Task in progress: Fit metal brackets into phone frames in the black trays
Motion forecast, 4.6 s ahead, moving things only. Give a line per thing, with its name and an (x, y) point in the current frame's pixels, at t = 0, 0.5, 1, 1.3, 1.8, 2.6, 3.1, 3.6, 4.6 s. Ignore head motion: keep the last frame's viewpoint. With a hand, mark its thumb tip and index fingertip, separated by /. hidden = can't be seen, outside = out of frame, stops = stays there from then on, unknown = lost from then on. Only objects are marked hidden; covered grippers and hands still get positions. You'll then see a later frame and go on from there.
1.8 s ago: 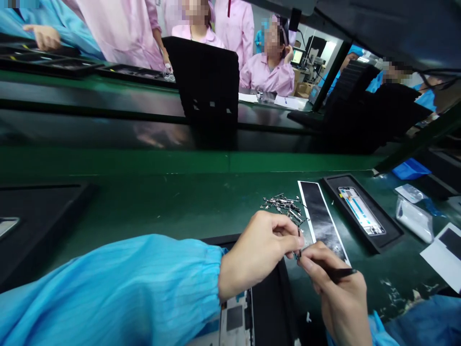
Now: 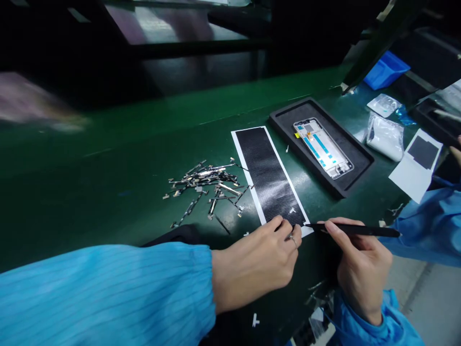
left hand: (288, 256)/(293, 245) (289, 258)/(290, 248) (289, 258)/(294, 246) (291, 255)/(292, 245) (291, 253)/(295, 242) (291, 239)/(298, 247) stops
right hand: (330, 223)/(327, 226) (327, 222)/(326, 226) (336, 224)/(335, 223) (329, 224)/(328, 226) (327, 224)/(327, 226) (329, 232)/(330, 232) stops

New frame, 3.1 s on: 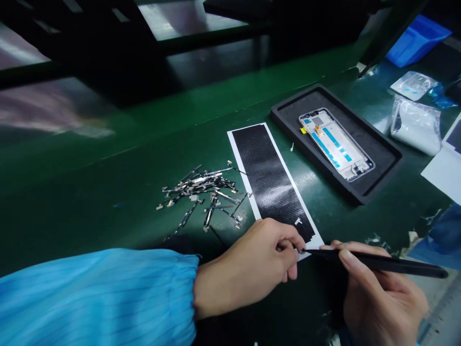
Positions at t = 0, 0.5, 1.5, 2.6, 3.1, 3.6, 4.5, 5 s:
black tweezers: (375, 261) (375, 261) (376, 262) (391, 265) hidden hidden hidden hidden
thin metal bracket: (300, 251) (300, 250) (302, 251) (310, 252) hidden hidden hidden hidden
left hand: (297, 255)/(308, 265) (297, 254)/(309, 264) (298, 255)/(308, 267) (309, 256)/(314, 269) unknown
right hand: (341, 254)/(344, 253) (339, 253)/(343, 251) (340, 253)/(344, 252) (358, 250)/(359, 245) unknown

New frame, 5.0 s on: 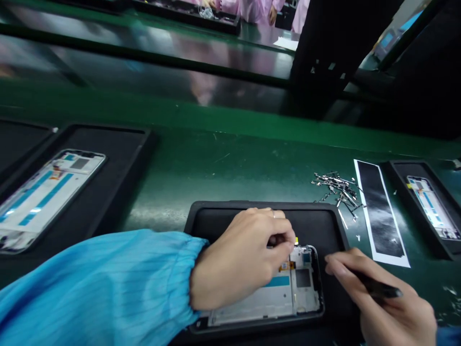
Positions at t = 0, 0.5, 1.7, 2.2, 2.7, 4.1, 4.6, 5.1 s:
left hand: (290, 240)/(289, 258) (289, 244)/(284, 260) (288, 246)/(284, 262) (285, 245)/(284, 258) (286, 247)/(285, 258) (275, 246)/(296, 256) (274, 246)/(297, 261) (272, 237)/(285, 258)
right hand: (332, 270)/(323, 269) (319, 295)/(309, 275) (291, 325)/(292, 277) (294, 316)/(293, 281) (326, 299)/(294, 280) (313, 268)/(293, 269) unknown

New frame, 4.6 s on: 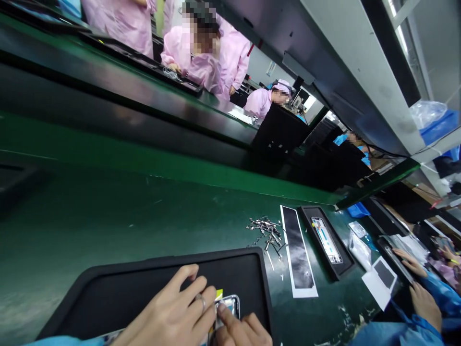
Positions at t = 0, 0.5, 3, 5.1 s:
left hand: (192, 307)/(217, 321) (194, 297)/(205, 324) (206, 310)/(204, 322) unknown

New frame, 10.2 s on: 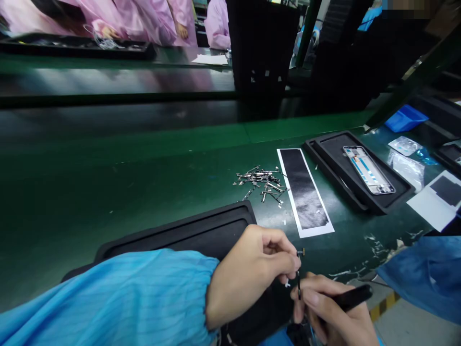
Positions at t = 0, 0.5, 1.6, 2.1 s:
black tweezers: hidden (347, 303) (372, 238) (368, 232)
left hand: (303, 265)/(300, 271) (305, 263)/(309, 264) (315, 241)/(316, 242) (322, 235)/(322, 238)

